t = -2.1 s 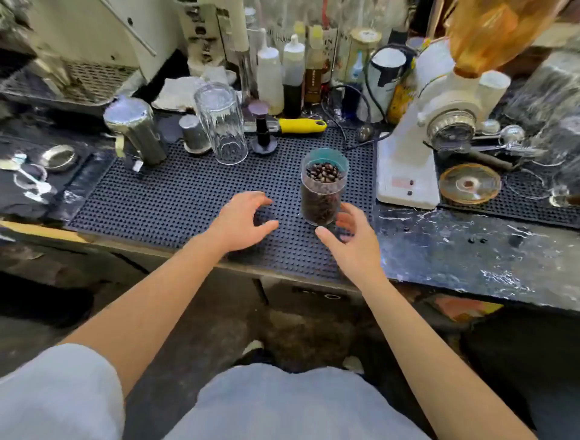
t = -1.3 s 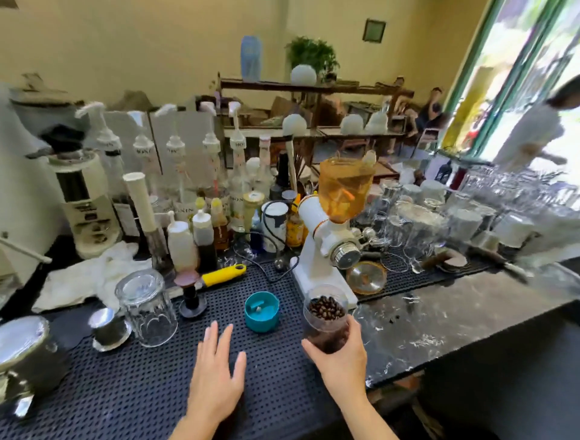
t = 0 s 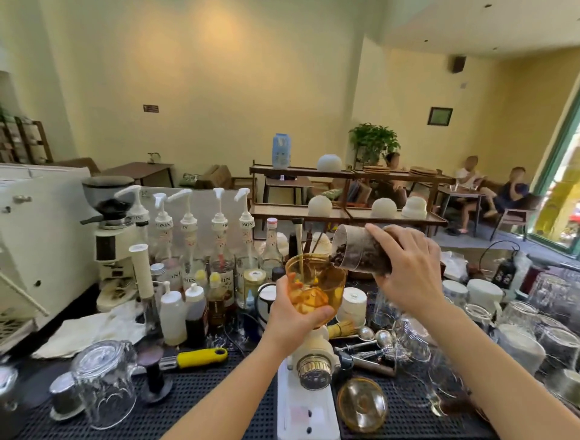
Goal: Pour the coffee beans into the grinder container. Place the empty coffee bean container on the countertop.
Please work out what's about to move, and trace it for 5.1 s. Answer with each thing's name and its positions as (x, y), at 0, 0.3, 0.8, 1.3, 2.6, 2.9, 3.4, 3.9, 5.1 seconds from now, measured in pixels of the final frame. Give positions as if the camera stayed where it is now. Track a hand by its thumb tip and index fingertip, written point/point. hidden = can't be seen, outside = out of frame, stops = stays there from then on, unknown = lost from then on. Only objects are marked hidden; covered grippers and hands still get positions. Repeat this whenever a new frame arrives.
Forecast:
clear coffee bean jar: (364, 250) (362, 249) (360, 249) (360, 248) (325, 356) (231, 340) (219, 306) (215, 318) (219, 321)
left hand: (333, 311)/(302, 275) (332, 312)/(300, 277) (335, 312)/(300, 274) (334, 311)/(300, 274) outside/(170, 414) outside/(167, 417) outside/(168, 420) outside/(169, 422) outside/(168, 432)
right hand: (375, 272)/(371, 225) (378, 270)/(367, 224) (379, 265)/(362, 223) (378, 264)/(363, 222) (301, 393)/(328, 327) (206, 367)/(242, 318) (201, 319)/(230, 296) (199, 332)/(224, 310) (214, 340)/(240, 316)

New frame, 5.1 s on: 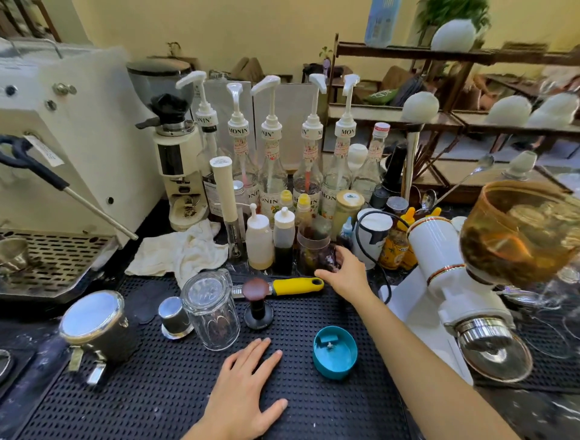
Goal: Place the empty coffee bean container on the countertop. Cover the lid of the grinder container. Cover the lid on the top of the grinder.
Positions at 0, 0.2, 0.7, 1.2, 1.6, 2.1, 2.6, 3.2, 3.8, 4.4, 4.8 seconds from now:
teal jar lid: (334, 351) (334, 351) (320, 350) (322, 219) (319, 225) (331, 226) (330, 232) (316, 230) stops
amber grinder hopper lid: (497, 357) (497, 357) (497, 357) (497, 357) (497, 357) (497, 357) (497, 357) (497, 357) (498, 352) (543, 202) (525, 202)
left hand: (290, 413)/(283, 360) (311, 388)/(290, 327) (327, 373)/(304, 333) (321, 236)/(325, 200) (319, 234)/(336, 210) (347, 227)/(344, 212) (347, 236)/(343, 205) (508, 270)/(479, 198) (529, 262)/(496, 250) (538, 269)/(476, 239) (532, 264)/(472, 229)
right hand: (313, 272)/(335, 245) (346, 321)/(358, 299) (347, 401)/(360, 360) (317, 282)/(330, 261) (299, 256)/(328, 233) (301, 255)/(327, 233) (305, 261)/(326, 240) (508, 404)/(509, 395) (523, 340)/(497, 341) (561, 233)/(557, 204) (524, 250)/(524, 214)

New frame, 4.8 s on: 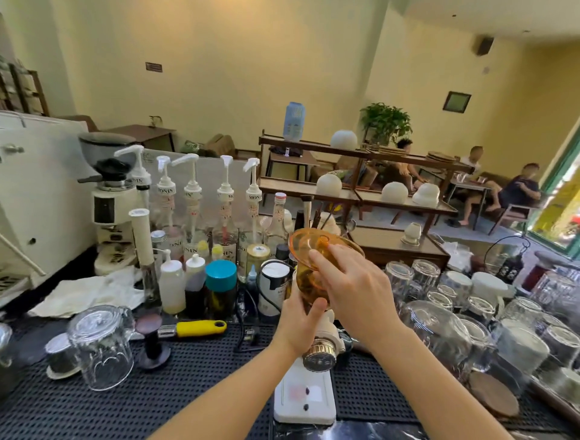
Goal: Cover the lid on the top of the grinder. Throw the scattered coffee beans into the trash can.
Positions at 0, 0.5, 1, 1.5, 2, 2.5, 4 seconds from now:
scattered coffee beans: (306, 399) (306, 399) (306, 399) (306, 399) (306, 399) (303, 383) hidden
left hand: (328, 289)/(315, 270) (326, 294)/(315, 272) (284, 348)/(281, 339) outside outside (310, 393)/(304, 381) outside
right hand: (322, 279)/(317, 253) (314, 273)/(324, 257) (389, 353)/(384, 335) outside outside outside outside

